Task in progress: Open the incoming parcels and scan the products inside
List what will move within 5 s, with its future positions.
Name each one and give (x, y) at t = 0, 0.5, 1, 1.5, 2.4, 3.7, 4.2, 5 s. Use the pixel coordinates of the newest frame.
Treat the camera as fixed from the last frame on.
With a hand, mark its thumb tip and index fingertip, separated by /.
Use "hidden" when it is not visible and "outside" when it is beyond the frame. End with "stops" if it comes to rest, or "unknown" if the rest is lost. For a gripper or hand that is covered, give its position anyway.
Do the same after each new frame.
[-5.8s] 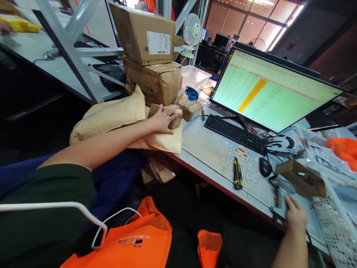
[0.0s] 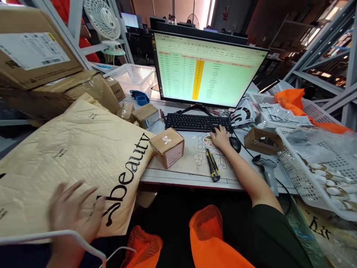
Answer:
gray barcode scanner: (268, 170) (266, 166) (227, 184) (248, 187) (270, 167) stops
small brown cardboard box: (167, 147) (170, 144) (187, 140) (180, 147) (161, 158) (173, 156) (175, 155) (175, 158)
yellow and black utility knife: (213, 165) (213, 165) (213, 165) (213, 165) (213, 165) (226, 171) (198, 185) (197, 183)
right hand: (212, 133)/(216, 128) (260, 173)/(268, 173) (222, 195)/(219, 184) (238, 193)/(236, 182) (240, 148)/(239, 147) (224, 176)/(226, 169) (201, 190)/(198, 174) (199, 189)/(197, 174)

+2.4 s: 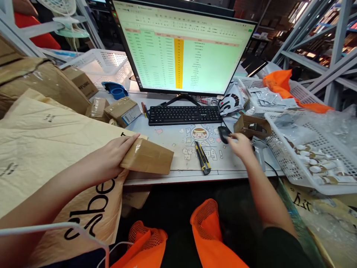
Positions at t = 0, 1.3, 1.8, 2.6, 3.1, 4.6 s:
small brown cardboard box: (148, 156) (161, 153) (163, 152) (163, 155) (161, 156) (166, 154)
yellow and black utility knife: (202, 158) (215, 164) (185, 184) (184, 183) (216, 163) (222, 162)
left hand: (124, 164)/(141, 136) (169, 175)/(164, 158) (168, 177)/(162, 157) (167, 178)/(162, 160) (142, 181)/(153, 171) (160, 176)/(155, 158)
right hand: (229, 138)/(229, 136) (214, 168)/(216, 161) (190, 187)/(186, 170) (188, 187)/(185, 171) (216, 166)/(216, 154) (222, 165)/(222, 153)

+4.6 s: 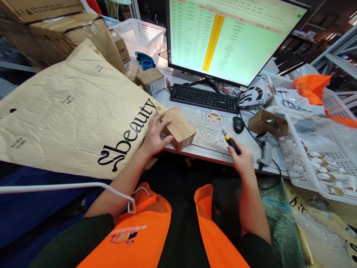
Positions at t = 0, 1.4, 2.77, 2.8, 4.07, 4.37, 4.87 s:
small brown cardboard box: (178, 129) (194, 140) (190, 134) (191, 133) (191, 136) (190, 135) (194, 133)
round white cosmetic jar: hidden hidden (190, 136) (190, 136) (200, 144) (205, 142) (206, 140)
clear bubble wrap bag: hidden hidden (190, 136) (190, 136) (200, 144) (205, 142) (206, 140)
left hand: (175, 138)/(173, 123) (195, 135)/(208, 125) (188, 152)/(183, 146) (187, 151)/(181, 146) (190, 148)/(204, 149) (197, 145)/(203, 152) (201, 146)/(212, 144)
right hand: (230, 145)/(232, 137) (203, 133)/(209, 125) (202, 136)/(206, 130) (204, 134)/(207, 130) (195, 154)/(205, 135) (196, 153)/(205, 138) (198, 152)/(211, 139)

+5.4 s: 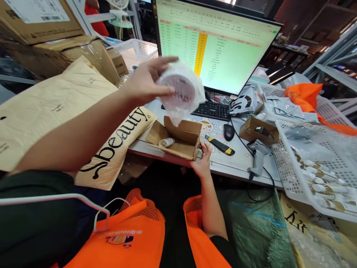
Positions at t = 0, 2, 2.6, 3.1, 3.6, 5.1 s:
gray barcode scanner: (258, 156) (258, 156) (258, 156) (258, 156) (258, 156) (222, 161)
small brown cardboard box: (176, 138) outside hidden hidden hidden hidden
round white cosmetic jar: (178, 91) hidden hidden hidden (166, 129) (166, 129)
clear bubble wrap bag: (180, 95) hidden hidden hidden (164, 131) (164, 131)
small white and gold tube: (166, 142) hidden hidden hidden (198, 127) (203, 124)
right hand: (186, 158)/(203, 143) outside unknown

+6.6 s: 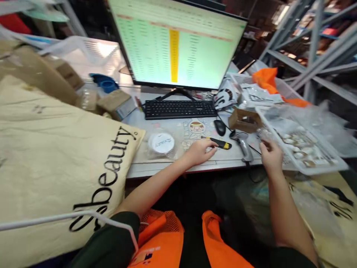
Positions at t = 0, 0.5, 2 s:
round white cosmetic jar: (162, 143) (164, 146) (197, 143)
clear bubble wrap bag: (161, 146) (164, 150) (298, 136)
left hand: (213, 147)/(215, 147) (165, 156)/(152, 141) (203, 153)/(201, 133)
right hand: (259, 142)/(260, 139) (175, 158)/(176, 147) (339, 137)/(332, 147)

